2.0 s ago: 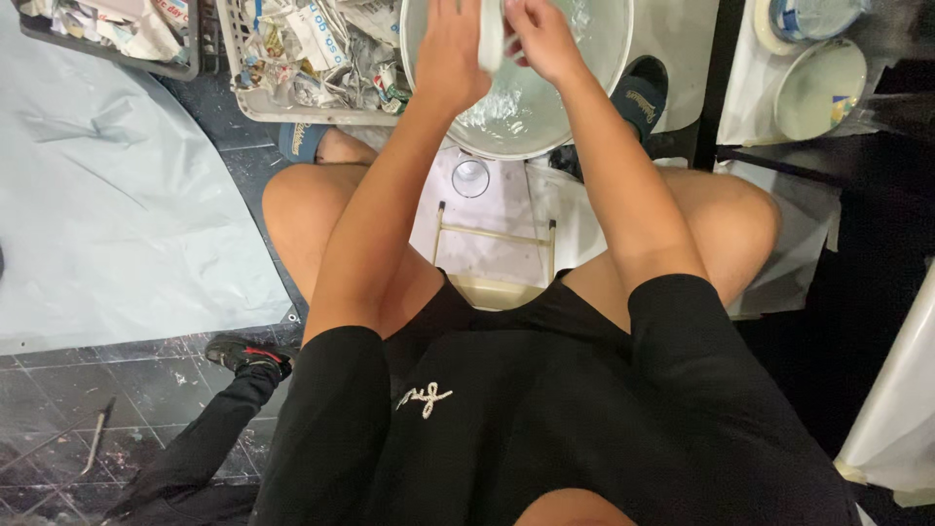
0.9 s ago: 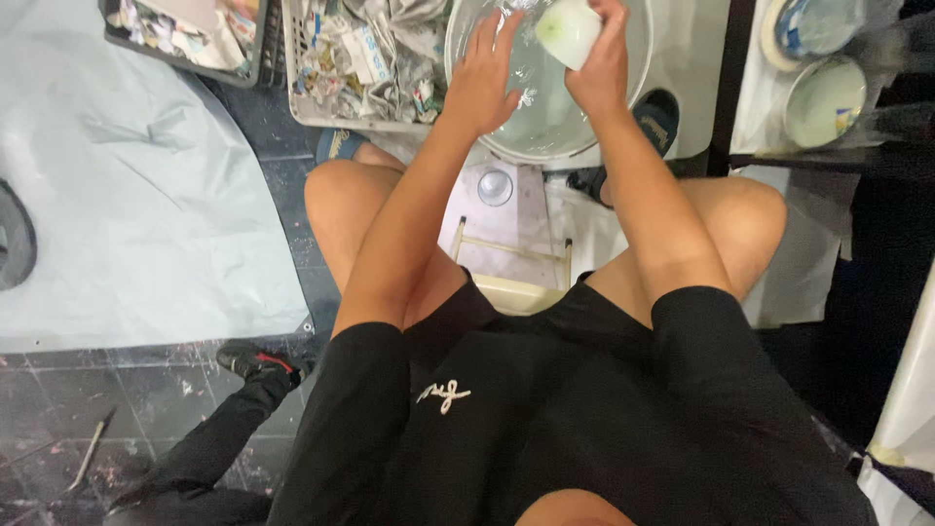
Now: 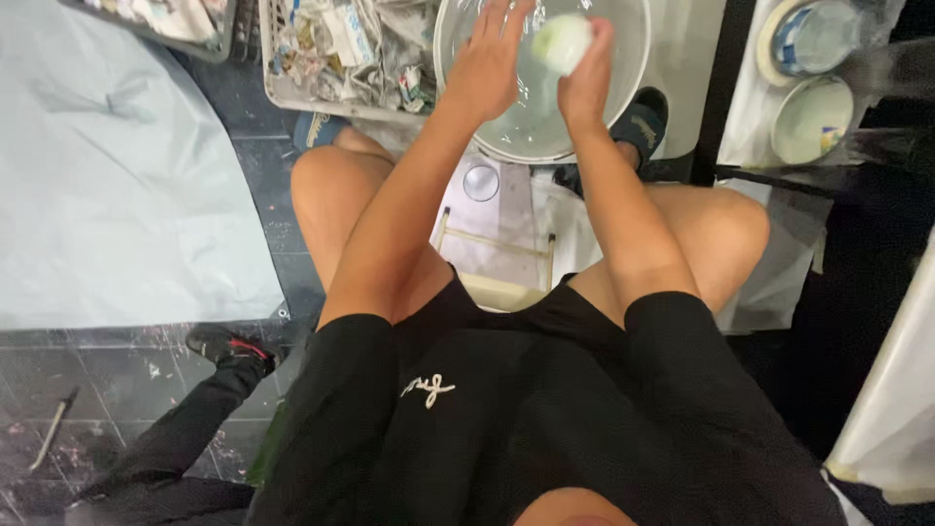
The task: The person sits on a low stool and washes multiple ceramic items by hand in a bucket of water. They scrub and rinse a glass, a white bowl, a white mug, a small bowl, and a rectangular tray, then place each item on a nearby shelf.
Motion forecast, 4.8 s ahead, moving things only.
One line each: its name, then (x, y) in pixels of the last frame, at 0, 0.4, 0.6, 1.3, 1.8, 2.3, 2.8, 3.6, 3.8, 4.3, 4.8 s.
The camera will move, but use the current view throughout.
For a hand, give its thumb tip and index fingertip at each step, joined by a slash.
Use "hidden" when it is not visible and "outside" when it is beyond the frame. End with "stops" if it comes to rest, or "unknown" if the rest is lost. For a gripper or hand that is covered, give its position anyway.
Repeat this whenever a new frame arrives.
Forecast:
small pale green-white ceramic cup: (562, 44) (549, 38) (534, 32) (573, 4) outside outside outside outside stops
left hand: (501, 74)/(526, 8) (503, 72)/(527, 5) (505, 64)/outside (554, 64)/outside (789, 285)/(909, 148) outside outside outside outside outside (810, 270)/(836, 272)
right hand: (574, 51)/(585, 23) (552, 54)/(560, 18) (555, 40)/outside (566, 34)/(557, 14) (815, 267)/(835, 201) outside outside (813, 520)/outside (779, 486)/(851, 514) (763, 442)/(831, 454) (811, 281)/(772, 230)

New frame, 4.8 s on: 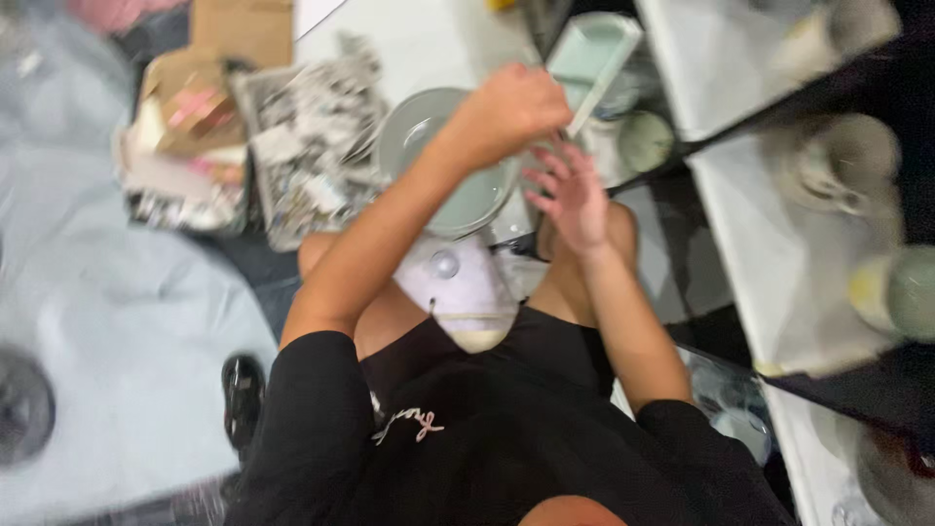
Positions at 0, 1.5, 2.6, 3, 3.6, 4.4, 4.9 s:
pale blue-green rectangular ceramic tray: (590, 67) (458, 181) (444, 179) (435, 166) (433, 163) (442, 153) (460, 153)
left hand: (549, 131)/(555, 122) (455, 203)/(448, 189) (429, 173)/(420, 179) (423, 177)/(416, 173) (425, 178)/(407, 170) (443, 172)/(424, 144) (435, 186)/(422, 170)
right hand: (590, 159)/(556, 144) (477, 190)/(478, 182) (451, 174)/(450, 154) (440, 162)/(446, 147) (438, 159)/(444, 146) (448, 176)/(442, 172) (472, 133)/(476, 131)

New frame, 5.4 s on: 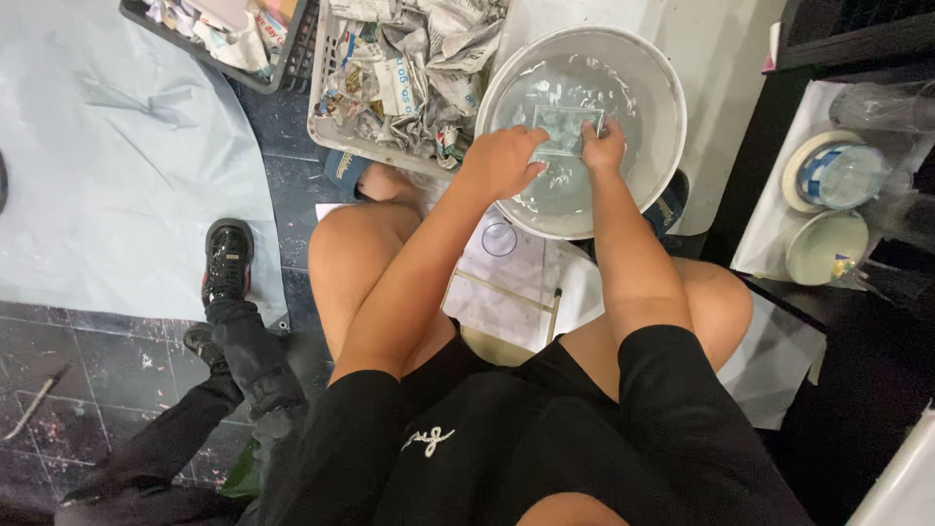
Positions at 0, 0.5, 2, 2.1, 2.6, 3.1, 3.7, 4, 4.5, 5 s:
pale blue-green rectangular ceramic tray: (567, 133) (554, 127) (557, 125) (558, 120) (563, 127) (556, 146) (557, 153) (552, 145) stops
left hand: (541, 168)/(542, 136) (527, 158)/(531, 123) (535, 130)/(523, 93) (550, 133)/(537, 89) (544, 144)/(566, 104) (550, 153)/(566, 132) (541, 186)/(549, 156) (549, 185)/(551, 159) (556, 176)/(559, 153) (543, 182)/(547, 157)
right hand: (584, 118)/(596, 116) (573, 124)/(584, 106) (565, 120)/(578, 108) (573, 111)/(587, 108) (587, 116)/(567, 122) (576, 128)/(560, 126) (551, 166)/(550, 160) (526, 167)/(525, 155) (532, 159)/(535, 150) (538, 149)/(567, 134)

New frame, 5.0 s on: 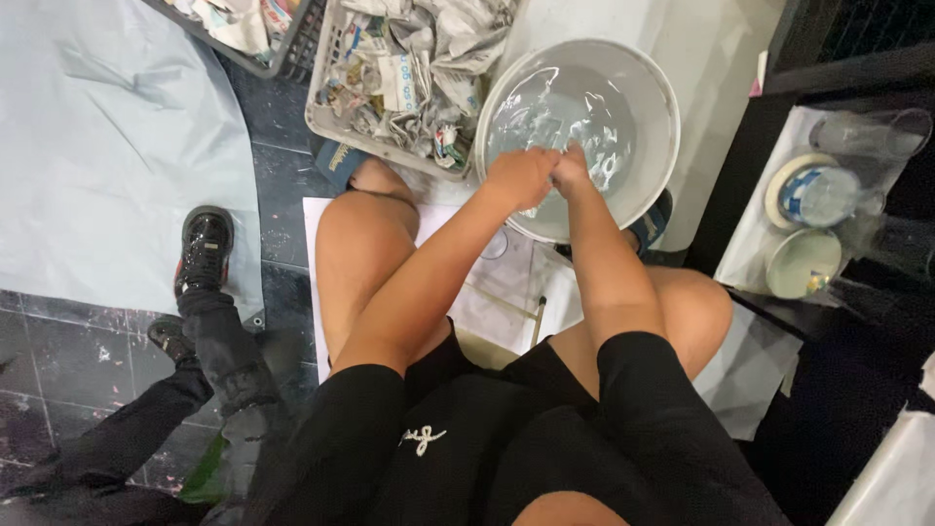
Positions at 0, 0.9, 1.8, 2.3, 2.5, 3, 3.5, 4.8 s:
pale blue-green rectangular ceramic tray: (552, 149) (560, 139) (557, 139) (560, 123) (560, 118) (551, 115) (533, 125) (533, 139)
left hand: (544, 189)/(551, 163) (550, 191)/(553, 167) (545, 189)/(546, 165) (546, 150)/(554, 119) (549, 149)/(543, 88) (541, 183)/(519, 78) (527, 178)/(504, 90) (532, 176)/(503, 116)
right hand: (538, 155)/(567, 143) (539, 149)/(560, 139) (543, 133)/(561, 133) (559, 112)/(565, 97) (567, 105)/(569, 95) (559, 109)/(562, 96) (583, 122)/(582, 110) (579, 125)/(580, 111)

